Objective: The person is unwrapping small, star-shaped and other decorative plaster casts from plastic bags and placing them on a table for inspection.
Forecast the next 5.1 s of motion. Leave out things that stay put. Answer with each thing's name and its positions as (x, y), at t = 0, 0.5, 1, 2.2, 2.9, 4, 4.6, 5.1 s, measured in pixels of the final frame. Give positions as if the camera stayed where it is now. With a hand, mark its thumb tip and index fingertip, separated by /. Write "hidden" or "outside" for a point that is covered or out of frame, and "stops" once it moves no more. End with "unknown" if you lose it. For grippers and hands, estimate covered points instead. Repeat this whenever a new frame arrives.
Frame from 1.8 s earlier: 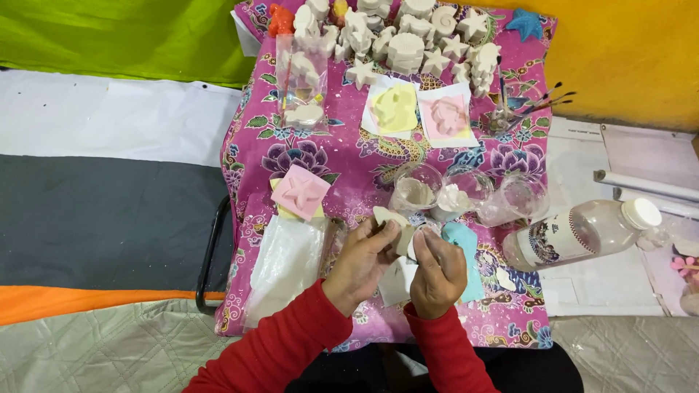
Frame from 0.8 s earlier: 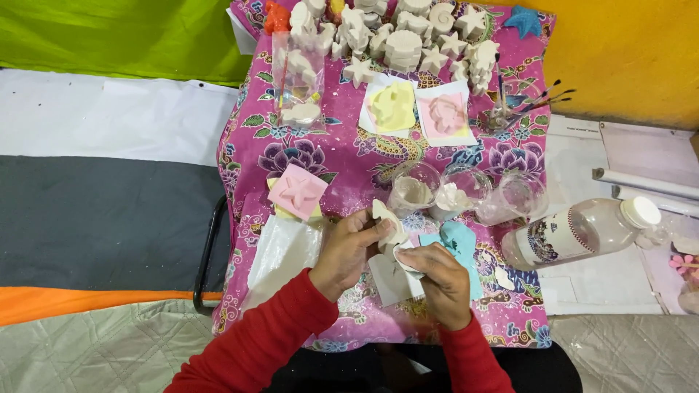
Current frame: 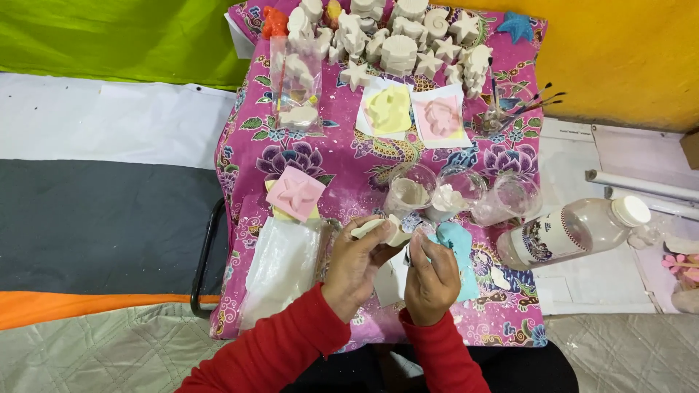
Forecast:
folded piece of sandpaper: (413, 246) (406, 237) (408, 232) (411, 220) (403, 225) (399, 234) (401, 244) (399, 246)
left hand: (390, 223)/(382, 216) (391, 217)/(377, 216) (388, 211)/(374, 207) (395, 226)/(389, 225) (392, 222)/(401, 222) (383, 217)/(389, 212) (388, 223)/(394, 211) (389, 222)/(394, 210)
right hand: (419, 246)/(411, 238) (410, 241)/(403, 233) (416, 235)/(410, 223) (423, 227)/(410, 211) (415, 239)/(401, 223) (413, 238)/(405, 226) (406, 242)/(402, 236) (412, 250)/(402, 232)

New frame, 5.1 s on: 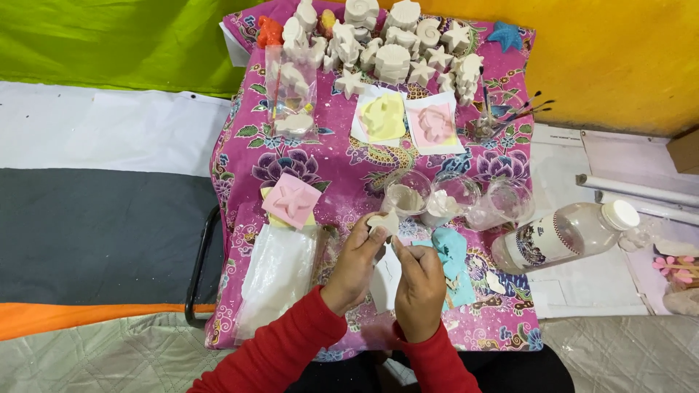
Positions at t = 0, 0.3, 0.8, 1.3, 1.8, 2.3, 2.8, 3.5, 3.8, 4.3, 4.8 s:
white plaster dolphin cast: (383, 226) (382, 227) (381, 229) (383, 227) (386, 230) (397, 239) (398, 238) (388, 206) (382, 203) stops
folded piece of sandpaper: (394, 251) (392, 252) (386, 258) (389, 257) (395, 256) (395, 262) (394, 260) (399, 228) (386, 241) (400, 229) (394, 230)
left hand: (384, 227)/(389, 215) (382, 227)/(387, 216) (380, 227)/(387, 217) (381, 228)/(387, 220) (388, 234)/(389, 219) (398, 239)/(400, 221) (399, 236)/(399, 217) (389, 199)/(386, 196) (379, 190)/(380, 194) stops
right hand: (408, 255)/(397, 237) (399, 252)/(395, 237) (402, 261)/(387, 247) (414, 259)/(392, 245) (407, 262)/(394, 250) (398, 272)/(392, 260) (399, 264)/(387, 253) (400, 236)/(397, 223) (393, 243)/(388, 234) (415, 240)/(403, 228) (401, 238)/(391, 230)

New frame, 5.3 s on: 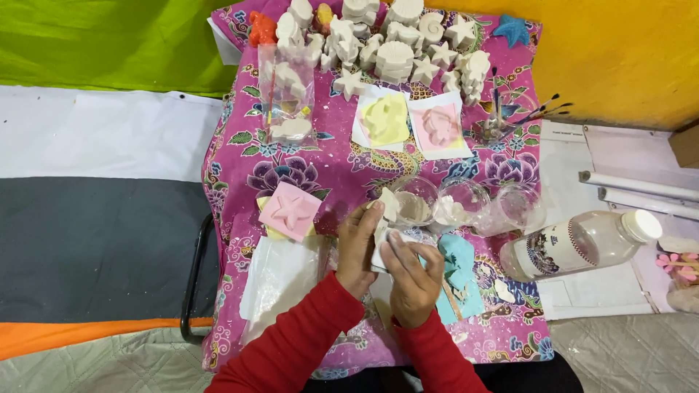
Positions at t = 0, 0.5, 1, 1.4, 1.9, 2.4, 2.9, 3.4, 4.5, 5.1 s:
white plaster dolphin cast: (386, 215) (387, 216) (397, 224) (396, 226) (393, 229) (386, 237) (388, 236) (385, 232) (384, 231) (388, 239)
folded piece of sandpaper: (388, 249) (401, 241) (426, 225) (424, 230) (414, 234) (411, 244) (411, 246) (413, 243) (397, 253) (394, 261)
left hand: (382, 205)/(385, 208) (389, 213)/(388, 214) (406, 224)/(406, 215) (407, 223)/(404, 215) (399, 224)/(395, 220) (401, 227)/(392, 225) (398, 231)/(391, 225) (388, 226)/(385, 225) (382, 224)/(386, 219) (383, 234)/(387, 235)
right hand: (390, 250)/(383, 245) (401, 244)/(405, 237) (435, 229)/(426, 217) (430, 236)/(426, 223) (424, 239)/(416, 227) (423, 249)/(404, 234) (428, 249)/(409, 234) (429, 251)/(411, 237) (407, 259)/(388, 250) (405, 268)/(386, 259)

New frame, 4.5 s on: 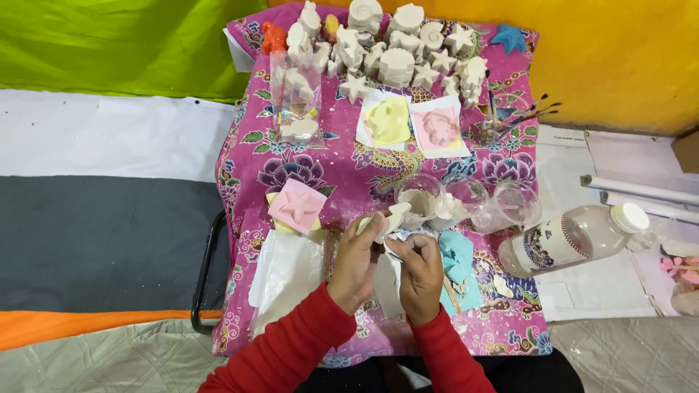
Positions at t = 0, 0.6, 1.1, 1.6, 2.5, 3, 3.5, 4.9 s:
white plaster dolphin cast: (386, 221) (389, 229) (392, 226) (401, 223) (390, 229) (380, 232) (394, 224) (394, 226)
folded piece of sandpaper: (398, 241) (395, 249) (397, 255) (405, 243) (424, 219) (400, 234) stops
left hand: (384, 213)/(387, 210) (385, 223)/(388, 226) (388, 218)/(398, 218) (392, 219)/(402, 227) (384, 220)/(386, 230) (364, 218)/(389, 213) (388, 231)/(394, 207) (388, 231)/(394, 212)
right hand: (407, 247)/(389, 238) (406, 256)/(387, 246) (411, 256)/(395, 243) (408, 235)/(399, 230) (433, 222)/(419, 207) (419, 241)/(401, 224) (415, 241)/(405, 224) (414, 242)/(400, 230)

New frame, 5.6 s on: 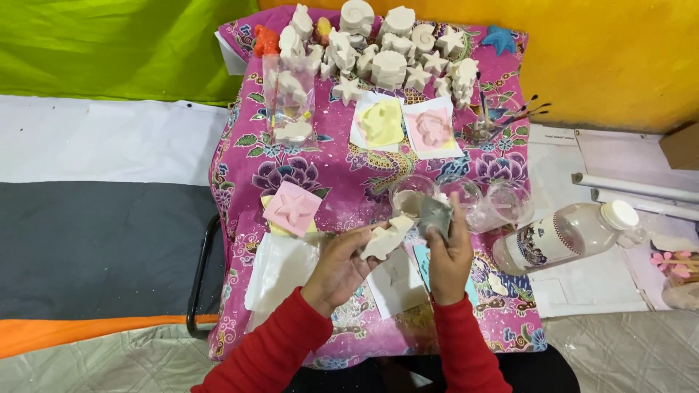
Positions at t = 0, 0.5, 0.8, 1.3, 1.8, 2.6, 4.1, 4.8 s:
white plaster dolphin cast: (387, 237) (375, 237) (367, 224) (371, 244) (368, 246) (358, 246) (368, 241) (377, 243)
folded piece of sandpaper: (434, 217) (413, 243) (393, 248) (379, 235) (376, 233) (364, 235) (383, 249) (389, 259)
left hand: (370, 232)/(386, 222) (355, 214)/(360, 219) (351, 217)/(368, 203) (363, 216)/(387, 221) (361, 220)/(383, 222) (359, 207)/(378, 211) (361, 211)/(380, 217) (368, 218)/(389, 226)
right hand: (432, 226)/(458, 188) (392, 263)/(403, 243) (377, 260)/(384, 246) (396, 252)/(373, 241) (386, 244)/(367, 232) (373, 249)/(354, 238) (391, 253)/(382, 243) (405, 260)/(388, 247)

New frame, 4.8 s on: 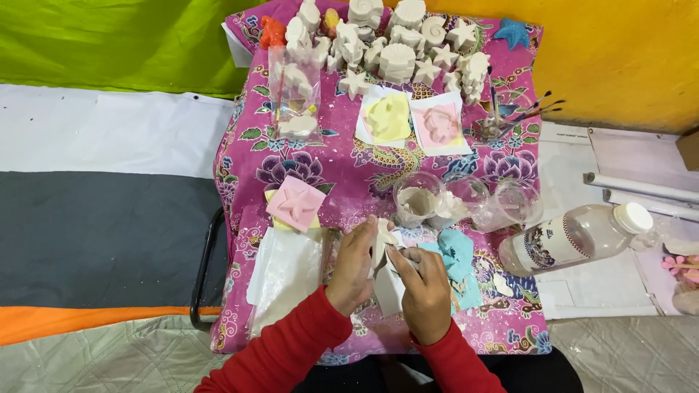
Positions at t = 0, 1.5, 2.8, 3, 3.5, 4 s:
folded piece of sandpaper: (393, 258) (390, 255) (395, 248) (404, 255) (409, 260) (396, 253)
left hand: (372, 215)/(394, 224) (368, 219)/(378, 217) (383, 227)/(389, 239) (376, 226)/(385, 237) (377, 223)/(376, 243) (375, 225)/(377, 243)
right hand: (409, 260)/(392, 246) (409, 261)/(388, 245) (409, 255)/(395, 240) (423, 257)/(400, 246) (432, 252)/(412, 240) (410, 255)/(397, 239)

